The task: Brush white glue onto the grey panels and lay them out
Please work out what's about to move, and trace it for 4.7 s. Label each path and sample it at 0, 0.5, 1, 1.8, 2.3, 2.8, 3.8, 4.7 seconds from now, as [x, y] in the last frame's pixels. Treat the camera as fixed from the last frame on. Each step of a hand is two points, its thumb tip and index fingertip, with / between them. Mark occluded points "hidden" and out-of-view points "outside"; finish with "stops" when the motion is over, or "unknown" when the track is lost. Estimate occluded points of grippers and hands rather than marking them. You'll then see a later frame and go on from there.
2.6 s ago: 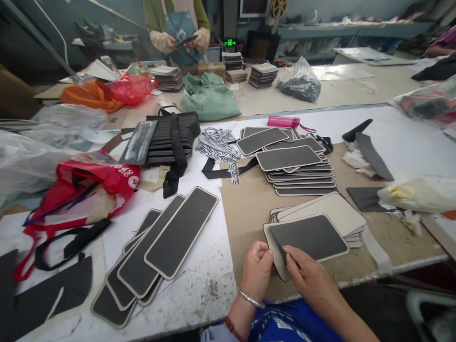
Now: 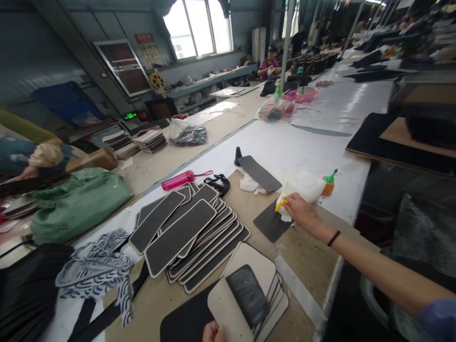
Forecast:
grey panel with beige backing: hidden hidden [219, 325] [211, 333] stops
yellow-handled glue brush: [282, 203] [295, 202] [331, 222] [260, 281] [269, 283] outside [252, 287] [274, 331]
right hand: [285, 205]/[283, 205] [296, 204]/[293, 204] [328, 218]/[321, 223] [259, 273]/[263, 273] [269, 277]/[273, 276] outside/[265, 338] [251, 278]/[252, 279] [276, 313]/[275, 307]

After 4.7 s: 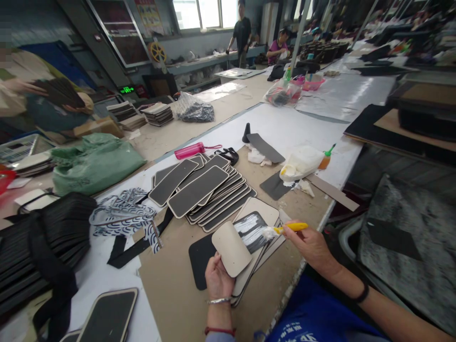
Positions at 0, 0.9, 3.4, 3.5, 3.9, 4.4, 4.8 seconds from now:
grey panel with beige backing: [231, 248] [230, 248] [239, 235] [236, 246] [186, 268] [230, 274] [246, 276]
yellow-handled glue brush: [285, 229] [266, 234] [288, 172] stops
left hand: [221, 254]/[222, 247] [221, 254]/[222, 247] [251, 221]/[245, 212] [257, 243]/[255, 236] [191, 293]/[191, 285] [204, 300]/[204, 290] [215, 303]/[218, 304]
right hand: [285, 226]/[282, 227] [267, 232]/[265, 237] unknown

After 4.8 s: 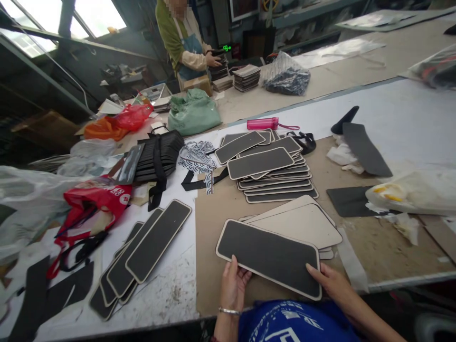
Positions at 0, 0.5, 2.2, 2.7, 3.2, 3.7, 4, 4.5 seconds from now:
grey panel with beige backing: [269, 256] [287, 234] [260, 225] [255, 222] [227, 218] [141, 238] stops
stack of beige panels: [299, 225] [299, 225] [299, 225] [299, 225] [299, 225] [299, 225] [275, 238] [290, 239]
left hand: [237, 254]/[238, 257] [268, 258]/[268, 252] [246, 231]/[232, 225] [251, 239]/[248, 233] [148, 262]/[156, 257] [188, 270]/[186, 266] [244, 252]/[241, 245] [246, 247]/[235, 241]
right hand: [306, 264]/[303, 272] [323, 223]/[328, 212] unknown

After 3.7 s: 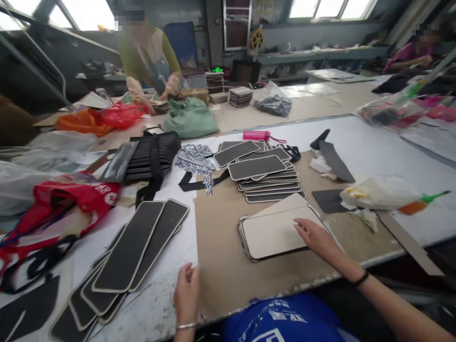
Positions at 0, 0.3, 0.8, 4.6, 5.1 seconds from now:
dark grey panel: hidden hidden hidden [105, 155] [251, 185]
stack of beige panels: [278, 228] [277, 234] [275, 238] [281, 236] [281, 236]
left hand: [197, 267]/[192, 265] [250, 246]/[245, 242] [250, 243]/[238, 240] unknown
right hand: [299, 226]/[295, 222] [321, 225]/[324, 228] [305, 208]/[303, 206] [132, 154]/[134, 157] [302, 155]/[299, 162]

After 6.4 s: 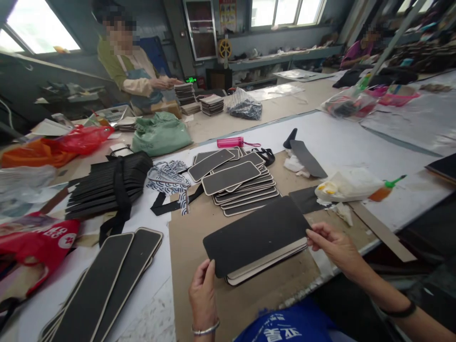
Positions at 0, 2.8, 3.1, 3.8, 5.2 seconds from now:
yellow-handled glue brush: [328, 189] hidden [303, 220] [258, 231] [308, 236]
dark grey panel: [256, 236] [267, 236] [267, 237] [266, 240] [268, 241]
left hand: [214, 261]/[210, 259] [235, 253]/[228, 254] unknown

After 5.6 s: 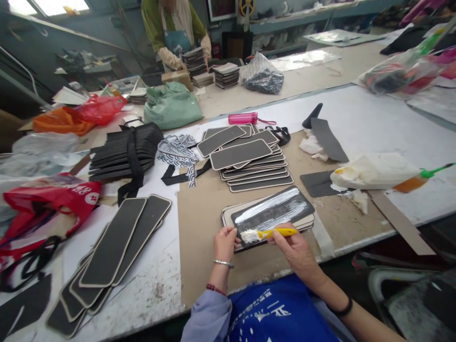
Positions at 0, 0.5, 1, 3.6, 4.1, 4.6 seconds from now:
yellow-handled glue brush: [269, 234] [267, 220] [343, 196] [412, 156] hidden hidden
dark grey panel: [272, 217] [271, 216] [269, 219] [298, 186] [282, 184] [297, 179]
left hand: [239, 226]/[237, 229] [239, 228]/[238, 230] [239, 228]/[236, 230] [297, 186]/[293, 188] [233, 221]/[239, 214] [238, 219]/[235, 216]
right hand: [274, 232]/[273, 233] [270, 222]/[270, 224] [338, 202]/[337, 204] unknown

